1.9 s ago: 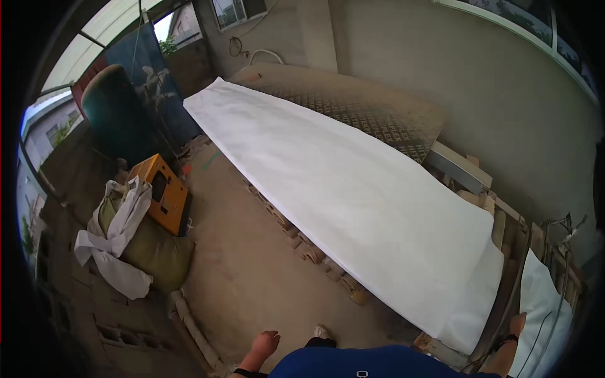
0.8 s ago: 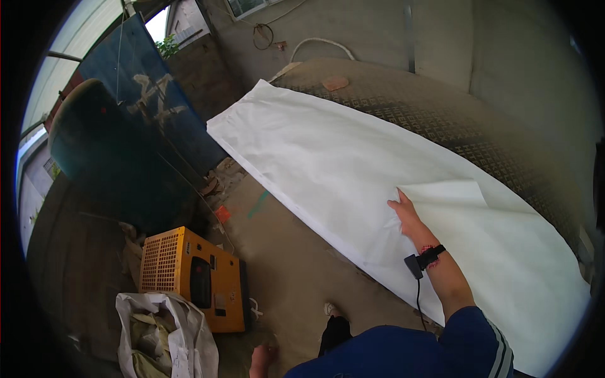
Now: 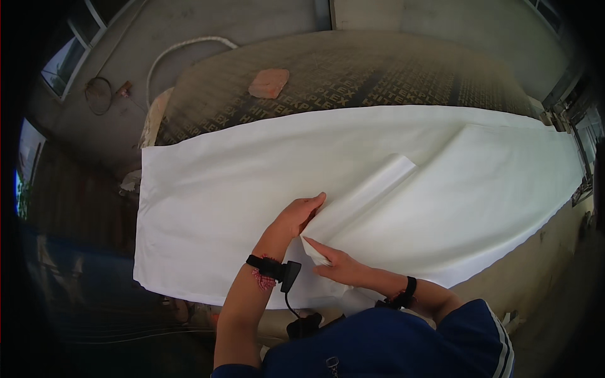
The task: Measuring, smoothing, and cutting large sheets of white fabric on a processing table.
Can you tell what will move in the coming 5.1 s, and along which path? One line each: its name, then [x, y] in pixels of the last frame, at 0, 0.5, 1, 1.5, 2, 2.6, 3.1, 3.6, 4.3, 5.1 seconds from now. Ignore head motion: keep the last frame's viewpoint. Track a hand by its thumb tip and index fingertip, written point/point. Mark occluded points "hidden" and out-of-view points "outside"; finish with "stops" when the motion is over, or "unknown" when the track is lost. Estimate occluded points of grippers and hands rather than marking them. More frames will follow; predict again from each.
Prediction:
white fabric sheet: [444, 203] [261, 213] [230, 205] [272, 217] [485, 151] stops
left hand: [322, 197]/[325, 208] [163, 183]/[163, 187] [162, 175]/[162, 179] [162, 242]/[148, 229] [198, 201]/[178, 189] [401, 203]/[394, 181] [510, 170]/[508, 155] [576, 187]/[573, 178] [559, 170]/[557, 162] [562, 175]/[559, 164]
right hand: [316, 270]/[308, 238] [164, 265]/[171, 247] [173, 264]/[173, 238] [176, 273]/[171, 245] [383, 304]/[398, 280] outside [510, 319]/[508, 319] [547, 279]/[545, 279] [581, 205]/[579, 207] [578, 194]/[579, 193]

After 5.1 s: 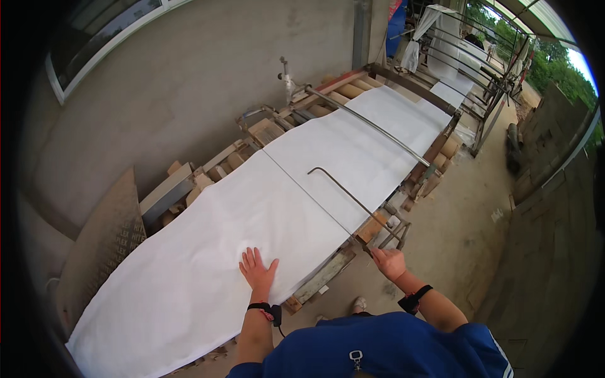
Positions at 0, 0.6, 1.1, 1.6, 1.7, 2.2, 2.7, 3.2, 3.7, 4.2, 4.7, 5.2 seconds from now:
white fabric sheet: [203, 274] [203, 269] [197, 278] [201, 272] [202, 269] [167, 294] stops
white fabric sheet: hidden hidden [359, 150] [359, 150] [359, 150] [367, 132] [339, 153] [306, 200] [270, 226] [165, 301] [95, 350] hidden
metal wire-cutter lever frame: [386, 238] [387, 242] [387, 240] [417, 191] stops
left hand: [277, 262]/[255, 249] [277, 261]/[263, 248] [274, 264]/[269, 261] [290, 282]/[284, 275] [291, 291]/[284, 284] outside outside outside/[129, 373] outside outside [92, 363]/[95, 362] [81, 348]/[83, 349]
right hand: [375, 255]/[375, 252] [374, 259]/[377, 259] [375, 257]/[376, 256] [364, 185]/[362, 176] [333, 188]/[342, 171] [339, 167]/[340, 164] [319, 188]/[324, 185] [295, 257]/[312, 258] [238, 290]/[264, 295] [150, 330]/[158, 334] [102, 363]/[97, 356] unknown

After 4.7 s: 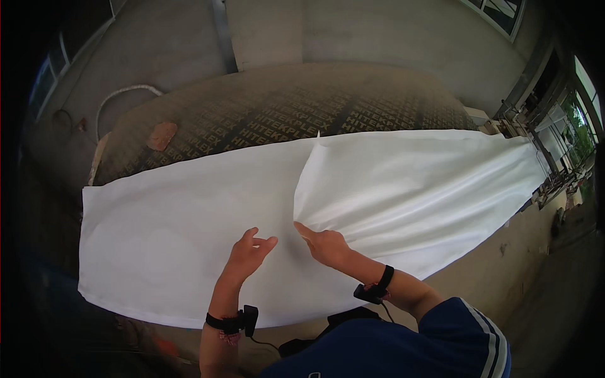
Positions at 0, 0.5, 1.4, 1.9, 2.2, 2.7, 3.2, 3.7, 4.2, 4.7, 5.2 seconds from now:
white fabric sheet: [416, 194] [262, 229] [120, 240] [106, 250] [107, 253] [175, 263] [391, 170] stops
left hand: [270, 238]/[260, 239] [164, 201]/[164, 206] [96, 213]/[96, 218] [92, 277]/[94, 280] [86, 278]/[87, 283] [91, 268]/[84, 264] [208, 267]/[201, 246] [391, 232]/[394, 216] [515, 239]/[510, 226] [532, 183]/[528, 173] [509, 177]/[506, 169]
right hand: [308, 241]/[300, 223] [198, 318]/[199, 307] [109, 300]/[107, 294] [108, 289]/[105, 276] [108, 299]/[104, 281] [145, 336]/[146, 311] outside/[341, 358] [448, 370]/[442, 371] [511, 290]/[505, 288] [536, 275]/[533, 275] [548, 210]/[544, 213]

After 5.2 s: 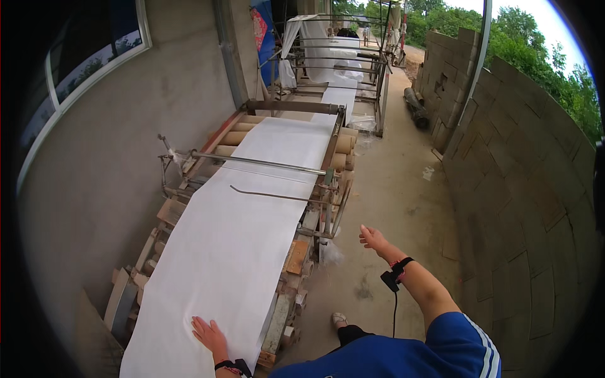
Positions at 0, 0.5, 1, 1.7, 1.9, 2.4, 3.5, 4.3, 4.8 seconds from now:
white fabric sheet: [194, 312] [194, 312] [194, 312] [179, 362] [181, 362] [180, 373] hidden hidden hidden
white fabric sheet: hidden hidden hidden hidden [258, 191] [258, 191] [200, 265] hidden hidden
metal wire-cutter lever frame: [337, 215] [337, 223] [317, 260] [319, 262] [320, 261] [334, 221] hidden hidden hidden
left hand: [212, 321]/[197, 317] [216, 323]/[199, 318] [227, 318]/[208, 311] [226, 320]/[211, 314] [227, 322]/[213, 317] [237, 323]/[229, 322] outside unknown
right hand: [363, 227]/[363, 230] [340, 194]/[339, 194] [316, 278]/[319, 276] [317, 285]/[320, 285] [317, 287]/[320, 287] [331, 195]/[330, 192] [196, 307]/[189, 294] unknown

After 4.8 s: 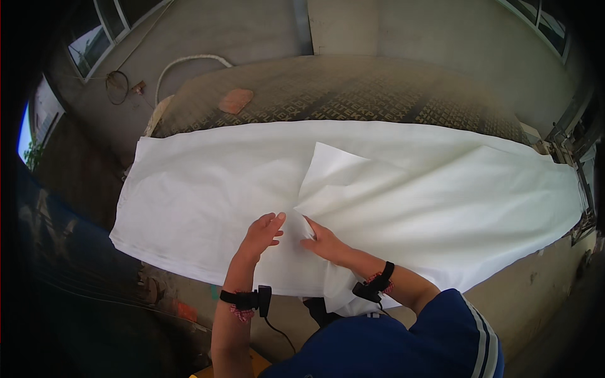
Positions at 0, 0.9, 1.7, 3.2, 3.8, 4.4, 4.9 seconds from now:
white fabric sheet: [440, 213] [166, 190] [249, 215] [513, 185] stops
left hand: [280, 220]/[274, 224] [149, 169]/[148, 173] [119, 187]/[120, 180] [488, 217]/[480, 202] [560, 196]/[556, 188] [549, 199]/[546, 191] [554, 206]/[550, 197]
right hand: [303, 242]/[301, 215] [129, 233]/[134, 220] [170, 228]/[184, 211] [448, 372]/[443, 372] [555, 284]/[552, 286] [581, 226]/[578, 229] [583, 220]/[584, 217]

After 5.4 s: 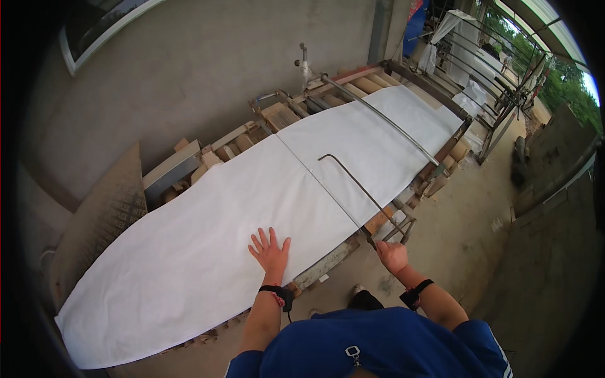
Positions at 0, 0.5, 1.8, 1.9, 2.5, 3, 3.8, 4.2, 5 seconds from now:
white fabric sheet: [203, 250] [203, 255] [161, 283] stops
white fabric sheet: hidden hidden [366, 140] [357, 141] [170, 267] [130, 302] [108, 327] [103, 358] [81, 322]
metal wire-cutter lever frame: [393, 232] [391, 237] [458, 173] [458, 173] [458, 173] [458, 173] [458, 173] hidden hidden
left hand: [288, 240]/[270, 229] [285, 242]/[269, 231] [251, 371]/[247, 370] [251, 377]/[247, 376] outside [117, 371]/[115, 367] [89, 282]/[99, 283] [110, 346]/[111, 339] [59, 304]/[62, 301]
right hand: [378, 246]/[380, 245] [376, 253]/[378, 254] [329, 168]/[330, 165] [316, 172]/[318, 168] [127, 276]/[127, 263] [123, 317]/[118, 304] [112, 353]/[105, 347] outside [83, 350]/[81, 346]

